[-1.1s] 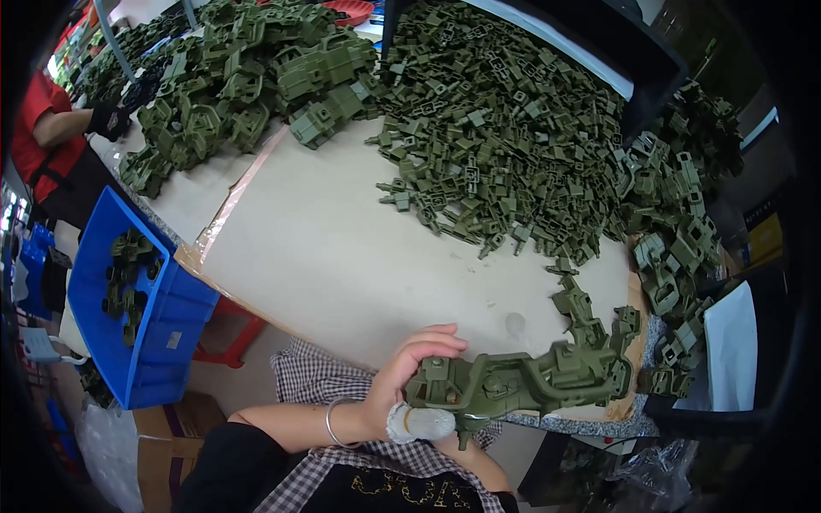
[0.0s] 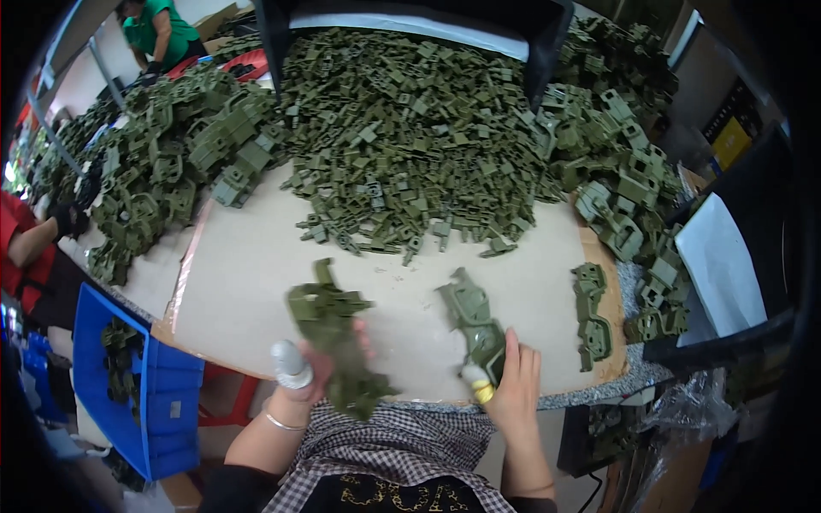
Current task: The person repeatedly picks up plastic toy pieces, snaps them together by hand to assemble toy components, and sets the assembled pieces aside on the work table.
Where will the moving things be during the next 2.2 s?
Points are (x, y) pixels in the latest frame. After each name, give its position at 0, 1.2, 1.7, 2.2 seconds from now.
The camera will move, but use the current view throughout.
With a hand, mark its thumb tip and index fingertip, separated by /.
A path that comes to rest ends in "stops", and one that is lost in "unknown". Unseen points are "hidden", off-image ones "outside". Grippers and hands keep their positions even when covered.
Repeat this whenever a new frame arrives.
green toy vehicle body: (336, 339) (352, 336) (360, 323) (365, 321)
green toy vehicle side panel: (476, 327) (382, 360) (391, 348) (391, 345)
left hand: (295, 344)/(347, 312) (318, 330)/(360, 304) (355, 322)/(368, 300) (348, 316)/(371, 300)
right hand: (478, 370)/(519, 329) (374, 413)/(410, 352) (379, 397)/(412, 335) (381, 390)/(413, 331)

